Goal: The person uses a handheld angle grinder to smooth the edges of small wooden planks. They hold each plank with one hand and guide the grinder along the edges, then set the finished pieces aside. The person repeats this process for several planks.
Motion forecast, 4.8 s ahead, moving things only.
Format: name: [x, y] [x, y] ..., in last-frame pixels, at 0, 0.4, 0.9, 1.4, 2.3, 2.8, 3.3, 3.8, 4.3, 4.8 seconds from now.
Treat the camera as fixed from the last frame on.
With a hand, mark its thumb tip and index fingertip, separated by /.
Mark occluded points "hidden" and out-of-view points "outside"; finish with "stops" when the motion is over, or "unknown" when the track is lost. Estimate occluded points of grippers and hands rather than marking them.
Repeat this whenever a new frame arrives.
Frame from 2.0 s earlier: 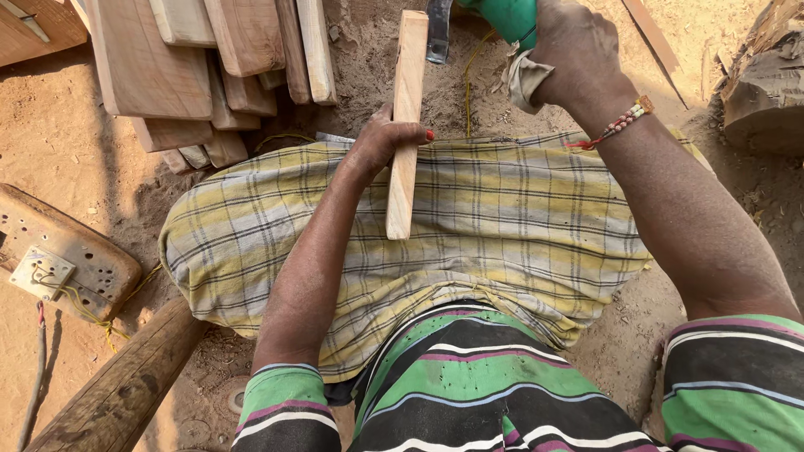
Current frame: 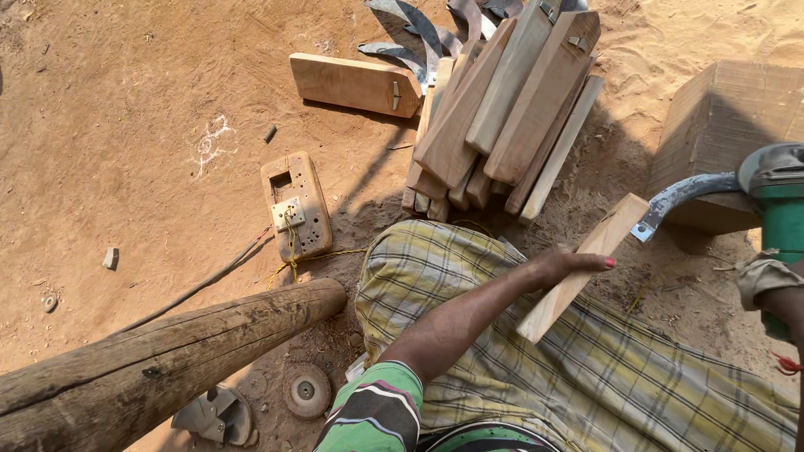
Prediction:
wooden plank with curved metal blade: [583, 266] [580, 276] [572, 280] [581, 282] [584, 283] stops
green angle grinder: hidden [790, 200] [741, 241] [801, 353] [755, 278] [772, 351] [801, 351] outside outside [771, 337]
left hand: [617, 266]/[593, 271] [606, 275]/[586, 264] [596, 285]/[578, 269] [604, 285]/[588, 272] stops

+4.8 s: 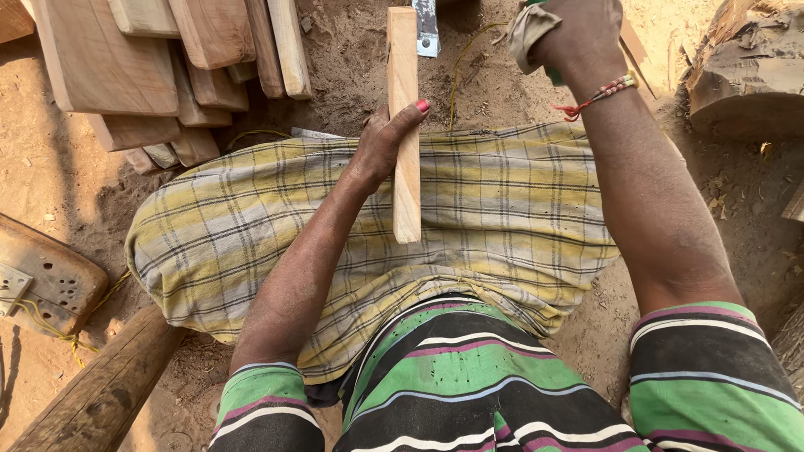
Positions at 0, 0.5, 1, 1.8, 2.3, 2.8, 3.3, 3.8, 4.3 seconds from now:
wooden plank with curved metal blade: [404, 123] [409, 134] [409, 142] [387, 133] [366, 129] [364, 117] [360, 118] [349, 130] [356, 135]
green angle grinder: [553, 72] outside outside outside outside outside [465, 2] [455, 7] outside
left hand: [418, 108]/[404, 110] [427, 130]/[392, 102] [423, 130]/[405, 126] [393, 121]/[395, 134] [376, 119]/[375, 125] [373, 109]/[368, 119] [370, 112]/[363, 122] [355, 120]/[361, 129] [360, 122]/[367, 133]
right hand: [532, 30]/[551, 27] [545, 2]/outside [525, 8]/outside [502, 29]/outside [487, 54]/[500, 4] [492, 66]/[499, 7] [491, 78]/[499, 18] [482, 72]/[488, 18] [481, 73]/[488, 21]

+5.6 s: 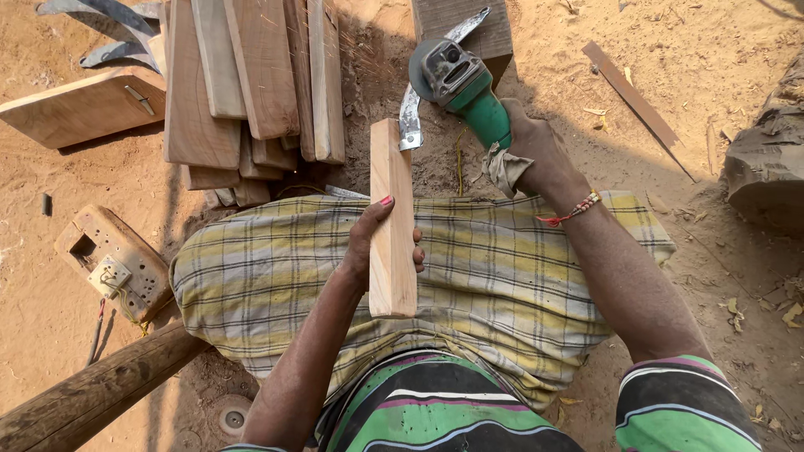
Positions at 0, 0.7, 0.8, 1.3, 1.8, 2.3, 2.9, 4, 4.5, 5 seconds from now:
wooden plank with curved metal blade: [392, 217] [400, 223] [403, 223] [408, 227] [404, 226] [408, 226] [378, 197] [416, 199] stops
green angle grinder: [469, 93] [477, 77] [486, 66] [472, 80] [494, 51] [504, 46] [468, 90] [463, 95] [536, 44] [487, 81]
left hand: [383, 201]/[408, 209] [392, 206]/[420, 218] [395, 206]/[420, 219] [398, 209]/[425, 221] [394, 209]/[424, 221] [397, 210]/[423, 222] [385, 191]/[391, 189] [428, 219]/[399, 165] [437, 215]/[409, 161] [433, 214]/[406, 163]
right hand: [489, 141]/[500, 101] [497, 137]/[508, 97] [499, 135]/[512, 99] [496, 132]/[509, 92] [502, 121]/[522, 86] [510, 112]/[532, 79] [501, 143]/[500, 99] [503, 150]/[508, 110] [545, 103]/[568, 66] [527, 132]/[531, 93]

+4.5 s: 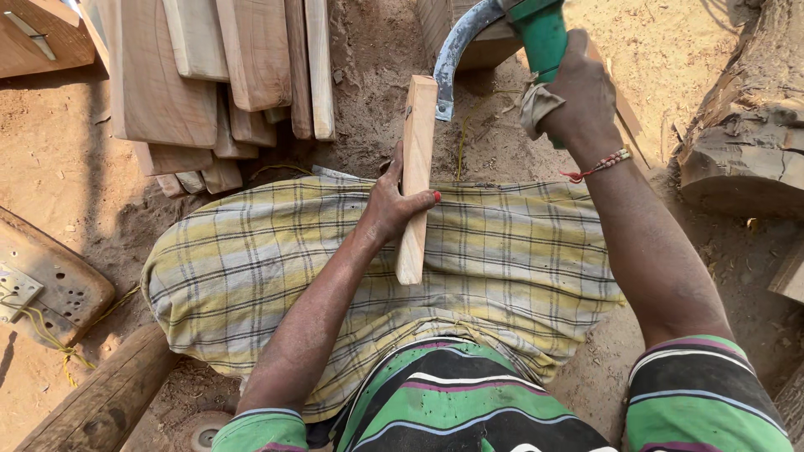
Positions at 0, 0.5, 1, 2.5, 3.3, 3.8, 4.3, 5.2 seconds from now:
wooden plank with curved metal blade: [416, 180] [411, 177] [410, 174] [413, 176] [369, 177] [367, 180] [385, 180] [344, 128]
green angle grinder: [539, 25] [491, 59] [485, 63] [549, 67] [508, 57] [495, 48] [541, 49] [542, 75]
left hand: [435, 200]/[396, 138] [431, 198]/[391, 140] [428, 196]/[387, 140] [425, 165]/[416, 170] [370, 161]/[384, 177] [363, 162]/[383, 171] [368, 144]/[406, 156] [236, 155]/[241, 145]
right hand: [541, 87]/[569, 52] [526, 116]/[536, 77] [519, 119]/[531, 85] [533, 103]/[564, 84] [513, 121]/[530, 83] [505, 120]/[522, 88] [524, 93]/[554, 70] [513, 120]/[552, 85]

